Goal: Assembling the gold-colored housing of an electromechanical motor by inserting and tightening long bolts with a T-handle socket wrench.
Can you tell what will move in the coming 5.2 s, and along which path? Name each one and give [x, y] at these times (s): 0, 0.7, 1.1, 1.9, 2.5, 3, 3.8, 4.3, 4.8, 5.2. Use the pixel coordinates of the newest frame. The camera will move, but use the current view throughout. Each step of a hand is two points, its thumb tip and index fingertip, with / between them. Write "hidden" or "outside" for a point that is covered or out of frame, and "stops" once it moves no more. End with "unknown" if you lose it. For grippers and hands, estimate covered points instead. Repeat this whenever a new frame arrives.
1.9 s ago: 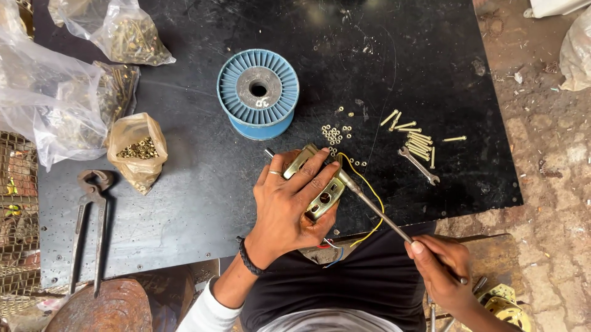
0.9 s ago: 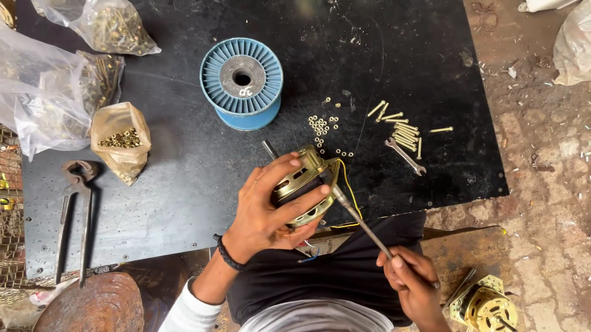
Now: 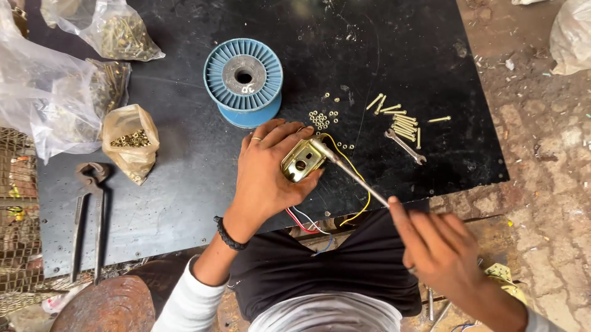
gold motor with colored wires: [297, 159] [300, 159] [299, 163] [291, 156] [302, 179] [308, 183] [309, 180] [310, 180] [304, 179] [291, 164]
T-handle socket wrench: [374, 194] [377, 199] [374, 205] [406, 165] [418, 172] [379, 202] [428, 175] [405, 179] [388, 183] [407, 190]
left hand: [316, 178]/[313, 131] [314, 172]/[316, 134] [317, 178]/[321, 143] [295, 186]/[298, 128] [298, 211]/[288, 139] [295, 216]/[293, 157] [302, 223]/[297, 154] [302, 220]/[298, 154] [300, 208]/[302, 142] [299, 191]/[299, 136]
right hand: [416, 227]/[397, 200] [400, 223]/[395, 218] [406, 223]/[397, 232] [408, 214]/[399, 183] [417, 215]/[418, 179] [400, 211]/[387, 192] [414, 214]/[408, 196] [404, 213]/[397, 189] [389, 208]/[376, 180] [439, 233]/[396, 174]

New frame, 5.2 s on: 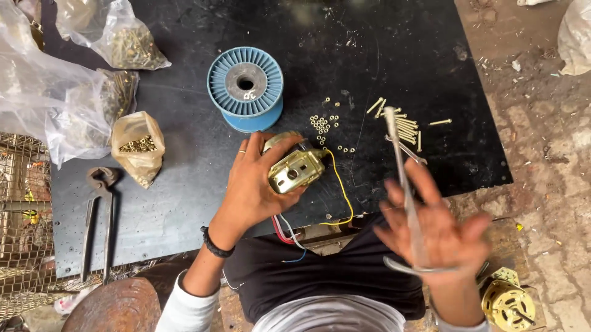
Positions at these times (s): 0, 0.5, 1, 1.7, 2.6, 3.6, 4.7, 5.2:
gold motor with colored wires: [293, 165] [296, 166] [294, 166] [296, 167] [298, 167] [299, 165] [297, 171] [309, 176]
T-handle socket wrench: [406, 192] [399, 221] [403, 208] [366, 215] [375, 209] [370, 196] [413, 222] [382, 229]
left hand: [300, 192]/[300, 138] [307, 191]/[299, 135] [307, 188]/[307, 140] [310, 189]/[312, 144] [311, 184]/[310, 143] [314, 179]/[312, 136] [308, 192]/[265, 141] [325, 194]/[305, 156]
right hand: [438, 235]/[395, 176] [436, 251]/[394, 200] [461, 239]/[407, 206] [388, 245]/[384, 223] [396, 232]/[391, 229] [403, 215]/[399, 228] [424, 253]/[417, 236] [401, 256]/[397, 238]

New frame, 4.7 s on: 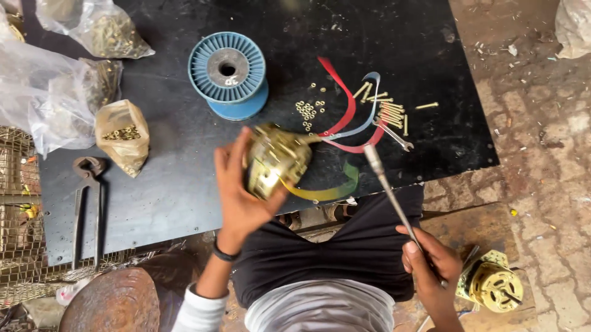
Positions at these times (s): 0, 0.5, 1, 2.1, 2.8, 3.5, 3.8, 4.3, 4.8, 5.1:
gold motor with colored wires: [277, 161] [289, 167] [292, 170] [296, 166] [293, 165] [289, 157] [293, 153] [292, 160] stops
T-handle socket wrench: [399, 212] [367, 219] [362, 214] [360, 207] [367, 209] [358, 192] [359, 197] [360, 209] [434, 131] [405, 106]
left hand: [290, 183]/[243, 130] [306, 184]/[283, 146] [308, 187]/[286, 145] [307, 185]/[287, 141] [307, 190]/[288, 148] [303, 170]/[282, 131] [303, 179]/[286, 135] [304, 178]/[287, 137] [311, 171]/[289, 134] [313, 170]/[288, 134]
right hand: [409, 242]/[402, 225] [386, 246]/[382, 228] [392, 233]/[387, 218] [394, 233]/[457, 200] [413, 233]/[382, 239] [390, 232]/[384, 221] [396, 230]/[398, 217] [405, 232]/[392, 229] [440, 164]/[445, 145] [428, 167]/[416, 122]

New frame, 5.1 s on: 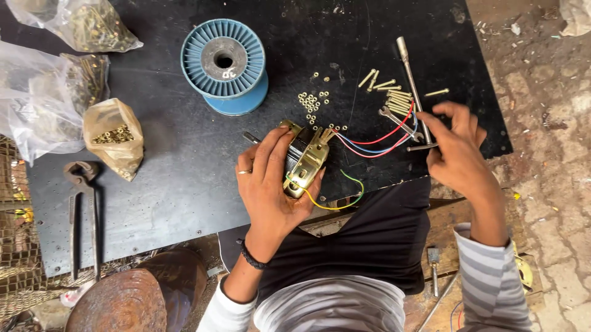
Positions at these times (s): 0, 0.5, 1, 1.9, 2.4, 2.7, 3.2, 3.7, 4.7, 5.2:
small brass nut: [344, 127] [342, 127] [318, 164] [308, 160] [306, 159] [307, 159] [307, 156] hidden hidden hidden
right hand: [436, 155]/[424, 109] [341, 129]/[342, 120] [324, 161]/[327, 157] [315, 159]/[318, 151] [315, 160]/[319, 153] [317, 162]/[319, 154] [317, 156]/[320, 146] [352, 163]/[342, 138] [353, 178]/[326, 142] [353, 179]/[329, 143]

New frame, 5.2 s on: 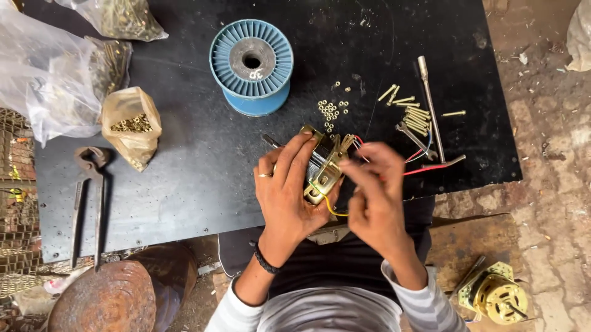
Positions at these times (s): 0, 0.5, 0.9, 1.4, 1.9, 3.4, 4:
gold motor with colored wires: [319, 165] [318, 160] [319, 166] [309, 173] stops
T-handle socket wrench: [432, 111] [432, 111] [432, 111] [432, 111] [432, 111] [502, 113] [389, 222]
small open-ended spanner: [416, 141] [416, 141] [416, 141] [412, 144] [469, 140] [295, 152] [300, 159]
left hand: [335, 181]/[311, 136] [336, 181]/[311, 137] [357, 190]/[316, 137] [303, 203]/[302, 149] [297, 176]/[292, 149] [310, 146]/[306, 149] [317, 147]/[316, 144]
right hand: [368, 188]/[351, 150] [361, 198]/[336, 163] [458, 141]/[458, 133] [422, 157]/[427, 150] [468, 135]/[472, 137] [479, 160]/[482, 140] [411, 241]/[406, 221]

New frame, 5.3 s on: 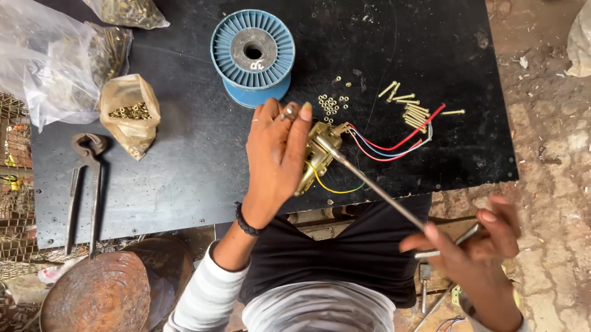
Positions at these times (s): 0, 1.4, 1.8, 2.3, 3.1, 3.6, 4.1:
gold motor with colored wires: [309, 155] [311, 159] [311, 157] [316, 145] [315, 167] [313, 166] [302, 172]
T-handle socket wrench: [388, 199] [393, 195] [381, 191] [381, 198] [392, 204] [401, 198] [434, 132]
small open-ended spanner: [289, 113] [277, 110] [287, 122] [308, 143] [294, 127] [286, 136] [405, 223]
left hand: [308, 110]/[300, 132] [300, 110]/[300, 129] [305, 114]/[298, 139] [324, 132]/[319, 130] [318, 128]/[316, 138] [312, 124]/[313, 127] [385, 201]/[374, 186]
right hand: [406, 249]/[423, 222] [424, 226]/[401, 224] [411, 225]/[426, 207] [417, 226]/[420, 219] [425, 230]/[425, 218] [450, 228]/[425, 212] [388, 221]/[404, 200]

